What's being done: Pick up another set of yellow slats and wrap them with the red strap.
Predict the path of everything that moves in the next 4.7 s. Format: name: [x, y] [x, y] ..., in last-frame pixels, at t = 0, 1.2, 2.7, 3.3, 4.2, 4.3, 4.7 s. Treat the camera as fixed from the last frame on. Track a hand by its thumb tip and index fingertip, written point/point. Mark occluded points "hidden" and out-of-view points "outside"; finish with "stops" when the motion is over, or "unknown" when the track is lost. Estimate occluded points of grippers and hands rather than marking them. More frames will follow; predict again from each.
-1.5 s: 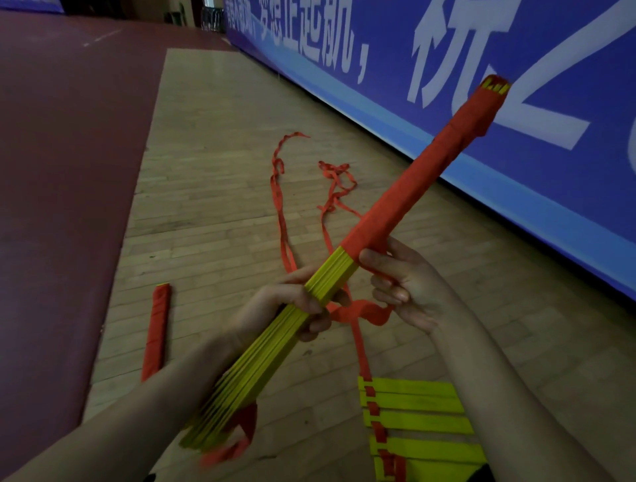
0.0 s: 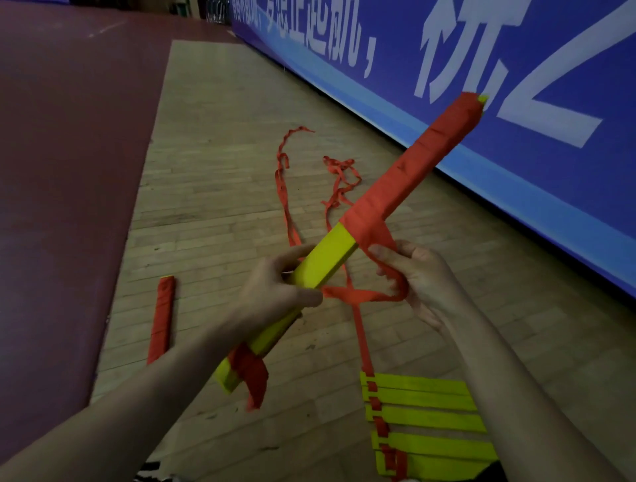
bundle of yellow slats: [353, 231] [372, 243] [376, 239] [361, 249] [338, 223] [349, 217] [365, 231]
long red strap: [394, 286] [384, 304] [385, 308] [364, 317] [374, 307] [373, 306] [366, 314]
left hand: [321, 300]/[327, 246] [338, 308]/[331, 248] [348, 314]/[362, 290] [327, 314]/[315, 268] [320, 310]/[328, 275] [317, 311]/[322, 284] [317, 317]/[322, 309]
right hand: [368, 250]/[369, 251] [370, 230]/[377, 251] [371, 236]/[366, 243] [345, 238]/[355, 260] [349, 256]/[350, 251] [349, 254]/[348, 240] [347, 256]/[345, 255]

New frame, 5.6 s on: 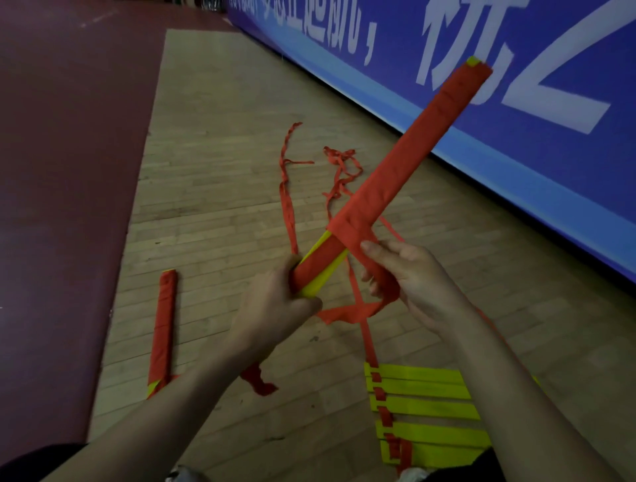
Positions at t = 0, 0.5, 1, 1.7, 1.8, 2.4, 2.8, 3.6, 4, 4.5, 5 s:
bundle of yellow slats: [360, 215] [363, 215] [383, 215] [409, 212] [403, 213] [376, 207] [399, 190] [420, 202] [397, 202] [368, 195] [401, 183]
long red strap: [388, 290] [387, 305] [383, 307] [392, 301] [390, 300] [399, 287] [388, 310] [385, 311] [387, 300] [391, 289] [381, 312]
left hand: [324, 300]/[310, 274] [334, 321]/[339, 293] [339, 308]/[356, 289] [355, 307]/[339, 253] [346, 305]/[333, 249] [340, 303]/[334, 251] [340, 317]/[348, 299] [353, 309]/[330, 251] [333, 298]/[325, 251] [336, 294]/[326, 258] [338, 311]/[368, 279]
right hand: [360, 242]/[356, 252] [363, 254]/[369, 253] [369, 237]/[364, 243] [372, 225]/[383, 248] [372, 226]/[379, 247] [368, 253]/[368, 253] [380, 233]/[371, 241] [372, 222]/[377, 248] [367, 225]/[367, 250] [359, 248]/[365, 251] [370, 239]/[365, 235]

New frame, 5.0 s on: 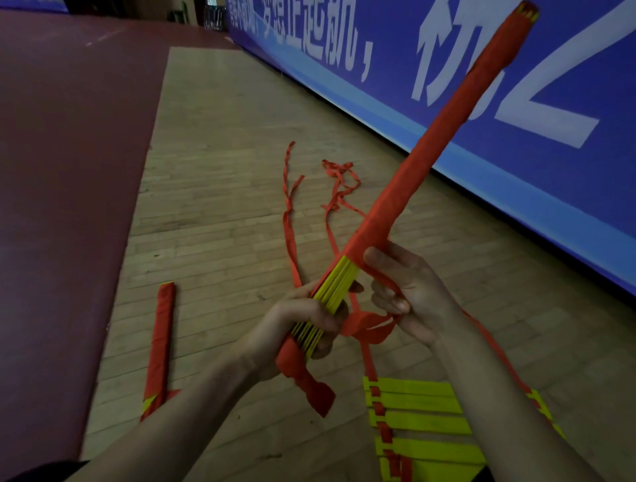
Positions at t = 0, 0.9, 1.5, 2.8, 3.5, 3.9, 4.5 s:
bundle of yellow slats: [394, 201] [391, 197] [378, 189] [397, 195] [365, 198] [378, 210] [411, 217]
long red strap: [376, 326] [378, 313] [375, 329] [388, 324] [388, 319] [387, 329] [386, 330]
left hand: [334, 326]/[363, 293] [332, 309]/[317, 278] [342, 325]/[341, 291] [349, 317]/[339, 305] [354, 318]/[351, 312] [338, 311]/[334, 316] [355, 309]/[351, 298]
right hand: [364, 254]/[360, 251] [355, 246]/[355, 252] [357, 268]/[358, 261] [352, 254]/[352, 255] [362, 274]/[365, 269] [348, 275]/[349, 272] [344, 264]/[356, 273]

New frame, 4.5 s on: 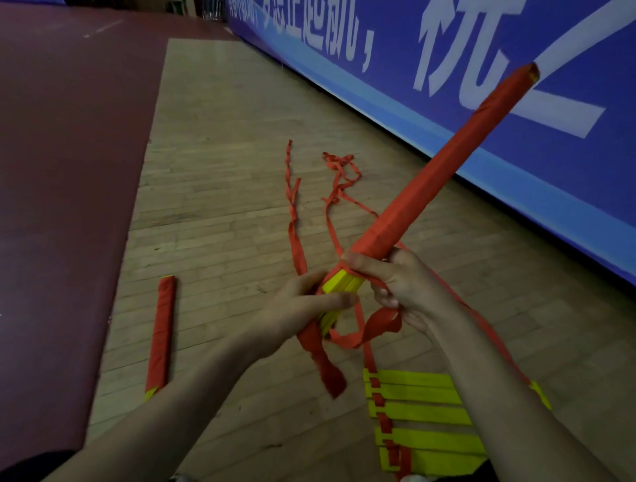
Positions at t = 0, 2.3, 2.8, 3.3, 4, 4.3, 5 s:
bundle of yellow slats: [409, 207] [396, 215] [405, 215] [412, 215] [402, 215] [408, 206] [411, 208]
long red strap: [384, 320] [386, 314] [394, 317] [397, 315] [393, 321] [386, 319] [374, 322]
right hand: [341, 255]/[354, 263] [352, 244]/[369, 261] [360, 249]/[373, 265] [367, 242]/[386, 261] [354, 256]/[366, 264] [348, 253]/[357, 262] [337, 249]/[346, 269]

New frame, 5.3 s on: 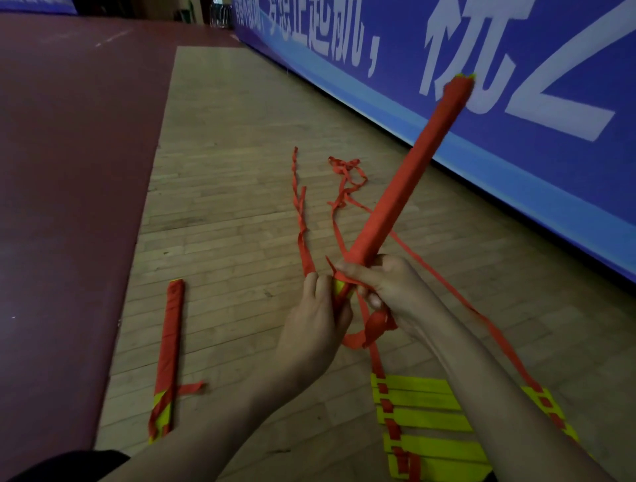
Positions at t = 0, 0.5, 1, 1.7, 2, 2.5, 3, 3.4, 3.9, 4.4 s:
bundle of yellow slats: [392, 204] [359, 230] [369, 191] [385, 165] [393, 163] [359, 158] [374, 159] [317, 188] [293, 218] [305, 223]
long red strap: [378, 324] [381, 308] [384, 321] [388, 316] [385, 318] [387, 311] [396, 318] [379, 343] [361, 357] [353, 363]
left hand: [349, 299]/[338, 283] [343, 291]/[342, 292] [339, 267]/[352, 269] [342, 266]/[358, 270] [369, 295]/[352, 277] [371, 288]/[364, 298] [364, 298]/[367, 296] [349, 244]/[347, 236] [322, 280]/[311, 256] [341, 273]/[329, 266]
right hand: [336, 259]/[350, 276] [344, 285]/[351, 285] [354, 260]/[352, 263] [344, 263]/[349, 253] [341, 261]/[353, 256] [356, 253]/[365, 234] [360, 267]/[363, 267] [338, 303]/[333, 288] [305, 334]/[313, 319] [320, 359]/[329, 341]

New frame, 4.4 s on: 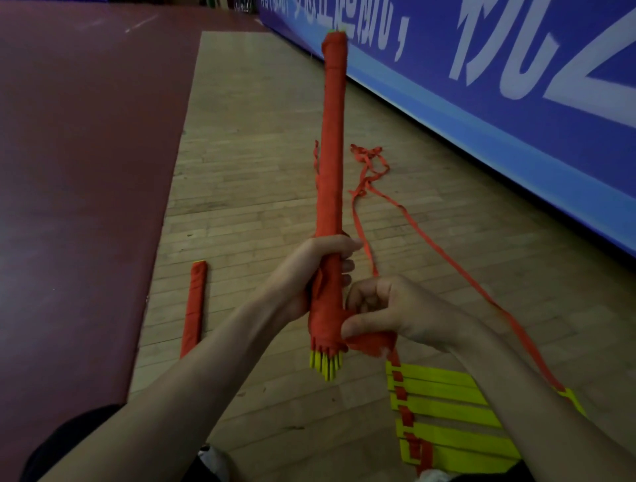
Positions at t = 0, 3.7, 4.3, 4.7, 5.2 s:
bundle of yellow slats: [330, 204] [288, 277] [298, 305] [300, 291] [286, 272]
long red strap: [374, 343] [385, 308] [379, 318] [390, 292] [394, 277]
left hand: [364, 255]/[352, 248] [341, 258]/[328, 232] [364, 289]/[349, 276] [344, 266]/[331, 289] [333, 246]/[320, 269]
right hand: [341, 337]/[351, 321] [365, 242]/[358, 264] [383, 231]/[388, 267] [383, 238]/[370, 258] [387, 236]/[373, 235]

